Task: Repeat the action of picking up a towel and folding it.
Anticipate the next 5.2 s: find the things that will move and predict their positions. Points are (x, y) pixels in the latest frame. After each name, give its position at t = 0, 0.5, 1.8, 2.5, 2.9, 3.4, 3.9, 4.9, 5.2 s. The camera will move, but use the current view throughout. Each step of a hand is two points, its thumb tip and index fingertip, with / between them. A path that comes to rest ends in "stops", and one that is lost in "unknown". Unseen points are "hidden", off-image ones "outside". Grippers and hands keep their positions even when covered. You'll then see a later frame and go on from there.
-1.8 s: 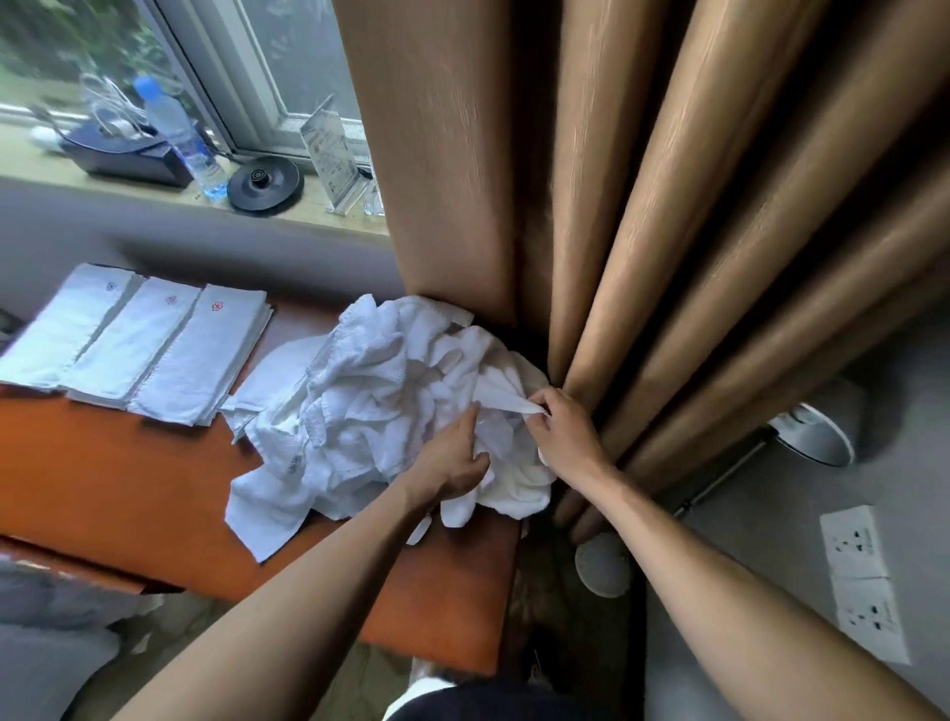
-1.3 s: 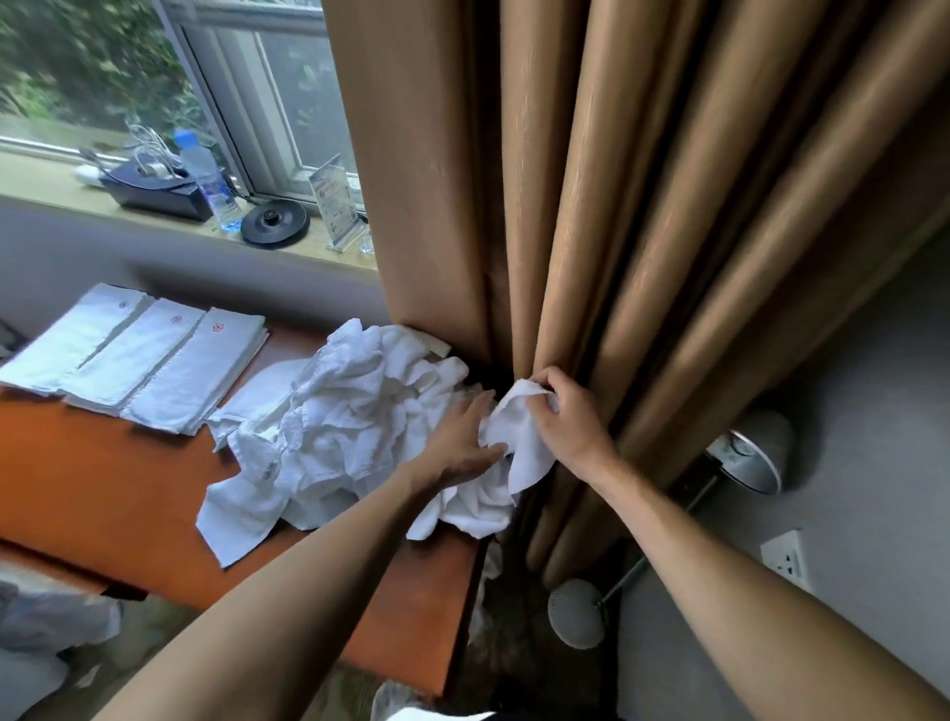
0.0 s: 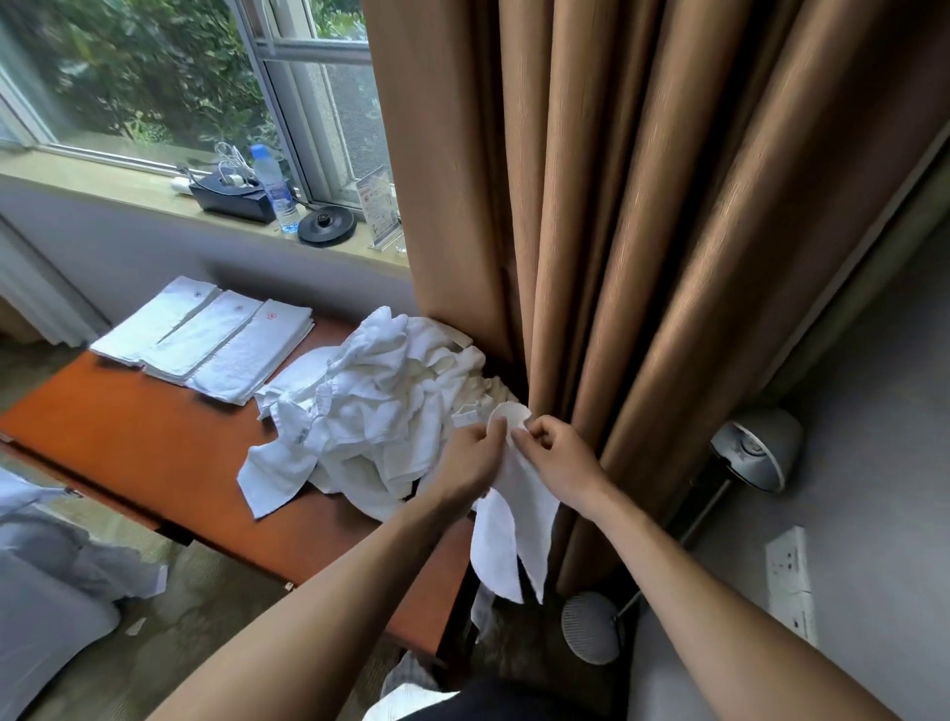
white towel with red flower logo: (514, 513) (498, 493) (497, 504) (510, 511) (528, 490) (468, 484) (329, 494) (59, 452) outside
left hand: (498, 416)/(500, 455) (493, 433)/(487, 431) (503, 461)/(501, 462) (501, 460)/(515, 427) (517, 429)/(519, 430) (474, 435)/(473, 434) (314, 440)/(314, 437) outside/(23, 426) outside
right hand: (514, 427)/(521, 448) (509, 442)/(508, 425) (508, 466)/(511, 441) (524, 457)/(525, 423) (559, 452)/(560, 417) (516, 447)/(505, 441) (371, 432)/(355, 428) (109, 400)/(82, 409) (37, 396)/(2, 406)

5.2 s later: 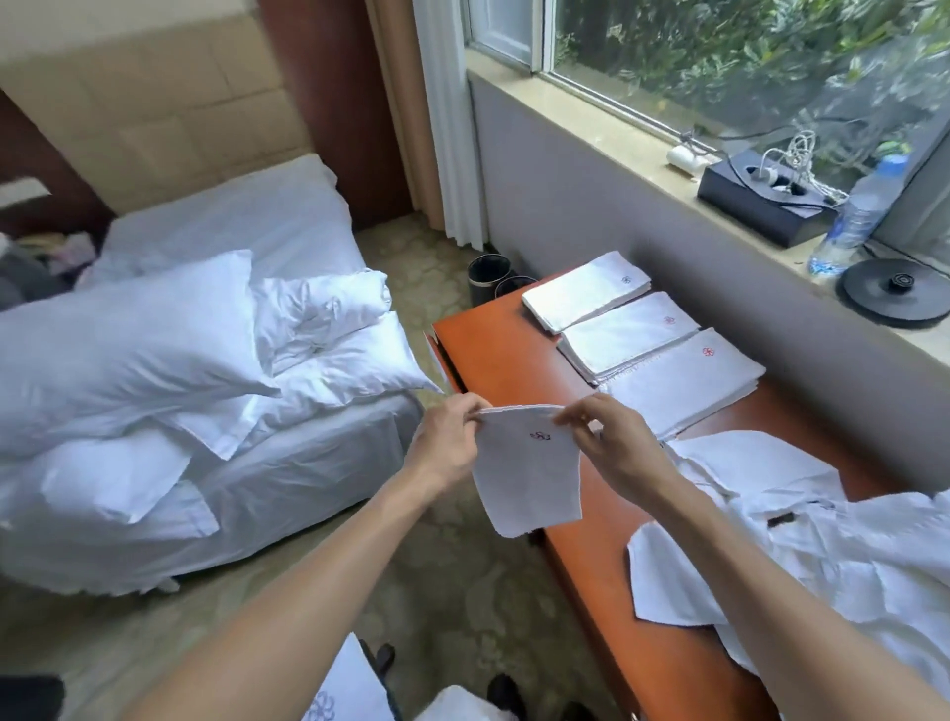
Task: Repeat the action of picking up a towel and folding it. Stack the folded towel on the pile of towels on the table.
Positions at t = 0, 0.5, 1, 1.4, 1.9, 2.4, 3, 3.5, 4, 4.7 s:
white towel with red flower logo: (527, 468) (398, 366) (388, 296) (455, 246) (508, 225) (537, 216) (564, 238) (574, 266) (576, 266) (570, 254)
left hand: (469, 421)/(494, 419) (371, 359)/(377, 353) (374, 280)/(375, 276) (445, 229)/(451, 230) (527, 202)/(530, 207) (567, 198)/(570, 203) (594, 221)/(595, 224) (611, 245)/(614, 249) (598, 255)/(605, 246) (530, 290)/(545, 285)
right hand: (578, 424)/(554, 424) (445, 342)/(429, 343) (440, 288)/(424, 284) (502, 264)/(490, 251) (551, 255)/(546, 237) (578, 239)/(579, 226) (611, 249)/(611, 240) (623, 272)/(633, 269) (614, 280)/(628, 274) (549, 311)/(556, 306)

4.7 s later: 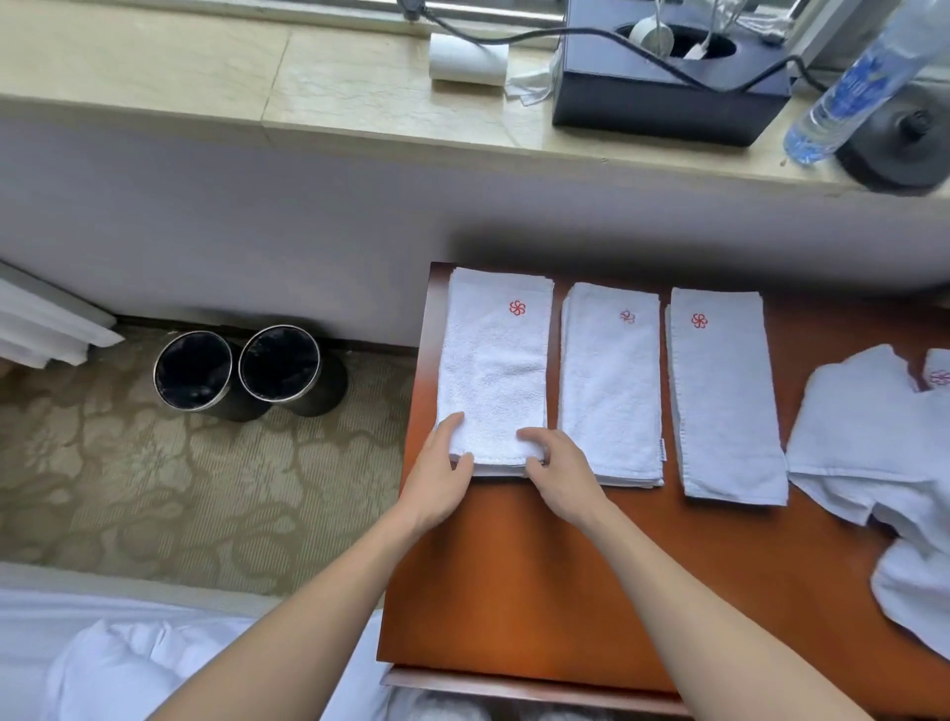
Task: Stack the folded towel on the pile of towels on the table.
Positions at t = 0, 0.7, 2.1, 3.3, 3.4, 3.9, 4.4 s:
left hand: (466, 455)/(459, 416) (463, 503)/(471, 457) outside outside outside outside outside
right hand: (534, 460)/(519, 435) (560, 509)/(548, 475) outside outside outside outside outside

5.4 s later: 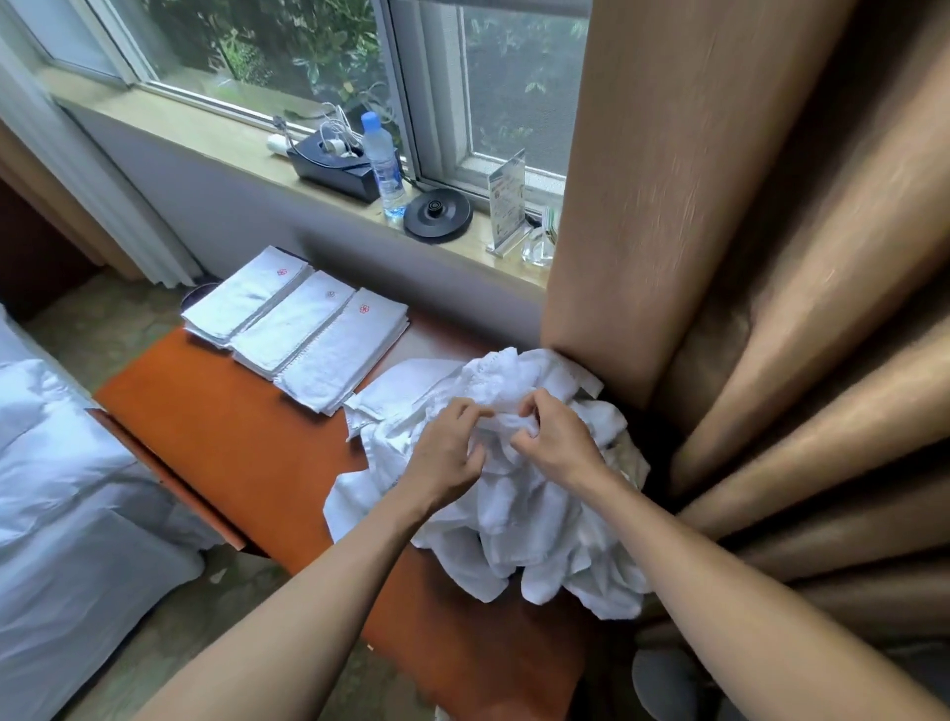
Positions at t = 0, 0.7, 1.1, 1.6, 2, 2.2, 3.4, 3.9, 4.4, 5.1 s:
white towel with red flower logo: (502, 439) (548, 464) (558, 483) (588, 483) (611, 461) (608, 472) (608, 516) (621, 525) stops
left hand: (476, 444)/(490, 417) (523, 444)/(516, 446) (534, 420)/(558, 399) (559, 399)/(560, 403) (605, 356)/(595, 368) (614, 365)/(603, 379) (627, 451)/(604, 468) (634, 471)/(624, 481) (613, 483)/(611, 485) (638, 541)/(636, 485)
right hand: (521, 434)/(524, 420) (592, 475)/(588, 469) (544, 449)/(544, 421) (600, 422)/(595, 412) (642, 419)/(626, 391) (597, 439)/(601, 418) (626, 445)/(601, 435) (641, 451)/(618, 428) (645, 464)/(630, 444) (639, 472)/(617, 446)

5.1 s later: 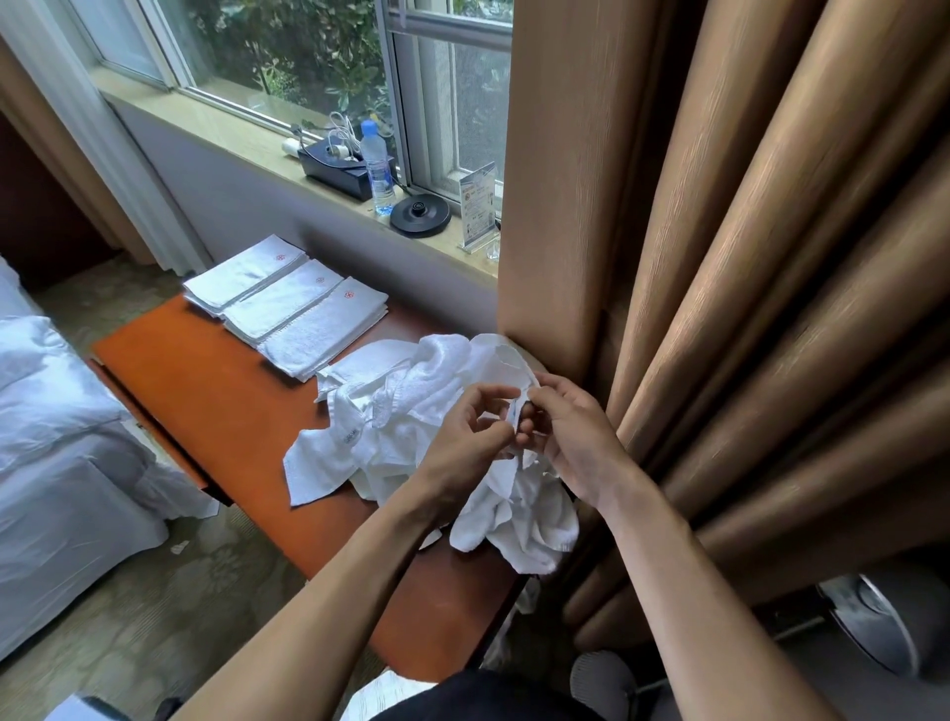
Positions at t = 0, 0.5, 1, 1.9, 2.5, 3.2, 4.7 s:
white towel with red flower logo: (509, 431) (503, 427) (472, 458) (481, 432) (480, 434) (518, 427) (474, 445)
left hand: (510, 433)/(520, 397) (514, 413)/(514, 386) (457, 385)/(475, 372) (422, 380)/(435, 372) (459, 377)/(458, 365) (477, 415)/(474, 432) (454, 391)/(456, 386)
right hand: (525, 390)/(515, 375) (520, 387)/(514, 368) (539, 382)/(529, 375) (533, 383)/(532, 369) (495, 397)/(495, 369) (539, 373)/(547, 369) (496, 412)/(494, 420)

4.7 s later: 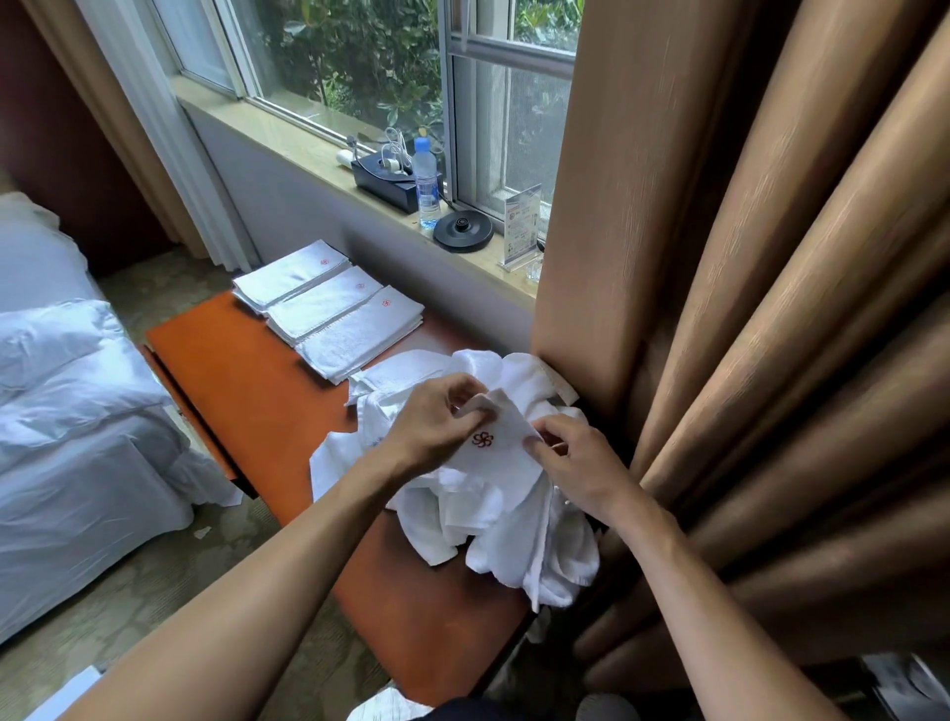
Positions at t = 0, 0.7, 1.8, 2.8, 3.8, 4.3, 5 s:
white towel with red flower logo: (502, 468) (506, 463) (389, 453) outside (55, 295) (102, 257) (216, 262)
left hand: (486, 412)/(488, 407) (511, 391)/(492, 393) (347, 392)/(347, 395) outside (13, 281)/(9, 281) (92, 242)/(94, 238) (226, 232)/(221, 235)
right hand: (526, 437)/(523, 445) (520, 390)/(511, 387) (423, 383)/(419, 383) (1, 381)/outside (98, 270)/(89, 273) (135, 242)/(133, 248) (256, 253)/(254, 252)

